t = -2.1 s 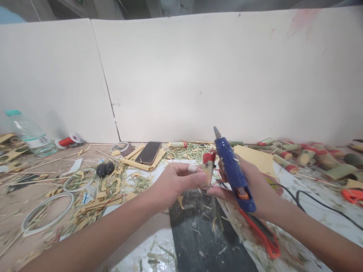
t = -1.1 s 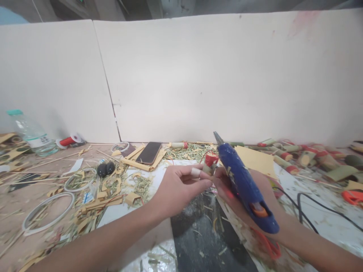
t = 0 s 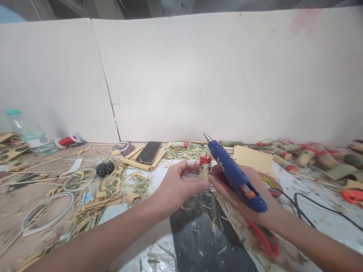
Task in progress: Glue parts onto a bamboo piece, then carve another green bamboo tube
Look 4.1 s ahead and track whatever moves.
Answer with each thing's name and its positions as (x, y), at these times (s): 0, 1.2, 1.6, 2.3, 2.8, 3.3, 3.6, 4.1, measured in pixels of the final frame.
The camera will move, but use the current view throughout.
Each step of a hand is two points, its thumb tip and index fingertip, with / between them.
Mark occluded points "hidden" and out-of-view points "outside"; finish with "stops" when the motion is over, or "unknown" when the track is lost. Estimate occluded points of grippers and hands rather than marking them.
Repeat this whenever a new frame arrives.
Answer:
blue hot glue gun: (234, 174) (229, 169) (227, 168) (230, 164) (222, 170) (228, 166) stops
short bamboo tube with red-taped end: (205, 169) (202, 171) (194, 167) (203, 164) (202, 176) (204, 186) (207, 191) (207, 189)
left hand: (214, 185)/(205, 167) (213, 183)/(209, 167) (208, 179)/(200, 164) (210, 187)/(195, 180) (206, 183)/(202, 175) (213, 186)/(208, 186) stops
right hand: (214, 182)/(220, 187) (207, 180)/(210, 177) (206, 183)/(207, 172) (211, 176)/(215, 175) (212, 187)/(217, 184) (211, 176)/(211, 180) (212, 175)/(211, 180) (211, 174)/(207, 172)

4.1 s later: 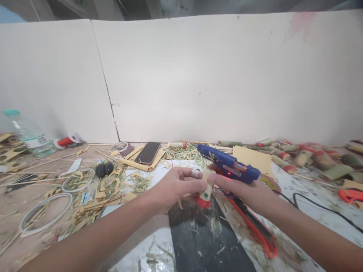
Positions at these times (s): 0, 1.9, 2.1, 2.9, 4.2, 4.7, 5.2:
blue hot glue gun: (228, 164) (244, 181) (244, 187) (247, 212) (249, 214) (244, 210) (250, 168)
short bamboo tube with red-taped end: (206, 189) (184, 163) (184, 164) (188, 164) (186, 159) (183, 156) (181, 150)
thin red string: hidden (187, 187) (187, 187) hidden (188, 182) (186, 180) (184, 177)
left hand: (211, 186)/(208, 187) (184, 162)/(187, 159) (185, 163)/(188, 158) (192, 171)/(193, 163) (189, 170)/(192, 161) (187, 160)/(188, 155) (182, 150)/(180, 148)
right hand: (209, 174)/(206, 172) (219, 183)/(230, 190) unknown

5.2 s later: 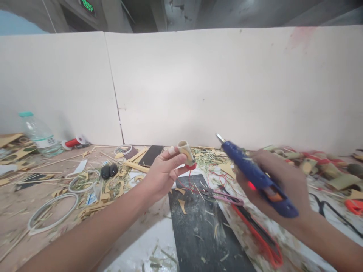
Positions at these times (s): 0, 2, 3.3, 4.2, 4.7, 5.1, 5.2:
blue hot glue gun: (254, 175) hidden (242, 199) stops
short bamboo tube with red-taped end: (187, 155) (189, 163) (210, 190) (211, 192) (214, 186) stops
left hand: (188, 155)/(186, 153) (186, 159)/(184, 160) (213, 184)/(215, 185) (214, 187)/(215, 187) (196, 163)/(205, 174) (205, 176)/(205, 172) (208, 180)/(206, 174)

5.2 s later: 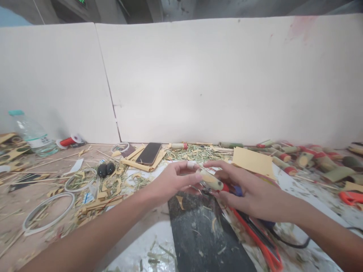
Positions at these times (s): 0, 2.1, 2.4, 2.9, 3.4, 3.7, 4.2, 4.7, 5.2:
blue hot glue gun: (240, 193) (342, 231) (344, 230) (347, 229) stops
short bamboo tube with red-taped end: (212, 181) (182, 171) (205, 173) (198, 161) (205, 167) (206, 165) (207, 164) (206, 167) (207, 170)
left hand: (204, 176)/(203, 170) (186, 182)/(178, 178) (211, 189)/(199, 170) (202, 165)/(197, 158) (208, 176)/(204, 170) (209, 180)/(204, 163) (212, 178)/(207, 164) (210, 175)/(211, 169) (216, 178)/(213, 170)

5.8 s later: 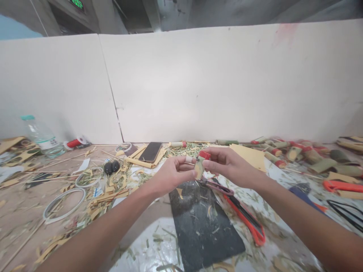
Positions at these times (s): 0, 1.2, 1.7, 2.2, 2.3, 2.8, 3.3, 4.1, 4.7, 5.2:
short bamboo tube with red-taped end: (200, 165) (200, 163) (191, 159) (210, 140) (215, 133) (251, 118) (228, 151) (200, 193) stops
thin red string: hidden hidden hidden hidden (209, 126) (221, 123) (200, 128) (186, 143) (176, 142) (172, 154)
left hand: (201, 174)/(201, 165) (201, 168)/(202, 161) (196, 161)/(197, 155) (216, 145)/(210, 139) (219, 138)/(211, 131) (192, 140)/(191, 149) (157, 127)/(158, 124) (193, 121)/(195, 118) (179, 112)/(180, 124) (188, 128)/(187, 138)
right hand: (200, 162)/(209, 168) (199, 159)/(199, 157) (194, 160)/(191, 151) (214, 141)/(206, 138) (212, 135)/(205, 136) (248, 117)/(243, 122) unknown

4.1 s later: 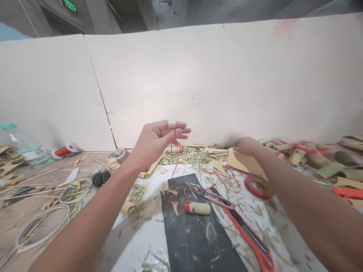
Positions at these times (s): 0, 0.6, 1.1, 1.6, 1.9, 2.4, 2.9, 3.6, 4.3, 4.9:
thin red string: (176, 155) (167, 152) (164, 164) (165, 176) (185, 146) (190, 148) (184, 146) (184, 146) (186, 149) (180, 166)
thin bamboo stick: hidden hidden (207, 137) (207, 135) (197, 140) (189, 148) (187, 146) (184, 145) (190, 148) (190, 147)
left hand: (184, 129)/(186, 125) (169, 117)/(171, 131) (181, 134)/(181, 145) (179, 144)/(173, 154) (185, 141)/(184, 150) (193, 151)/(194, 153) (191, 148)/(192, 153) (191, 143)/(190, 151) (192, 148)/(191, 155) (193, 148)/(190, 153)
right hand: (227, 146)/(227, 144) (207, 150)/(207, 148) (207, 141)/(207, 144) (211, 140)/(209, 138) (202, 144)/(200, 141) (192, 153)/(197, 150) (192, 152)/(194, 152) (187, 149)/(186, 157) (194, 153)/(191, 157) (193, 149)/(190, 152)

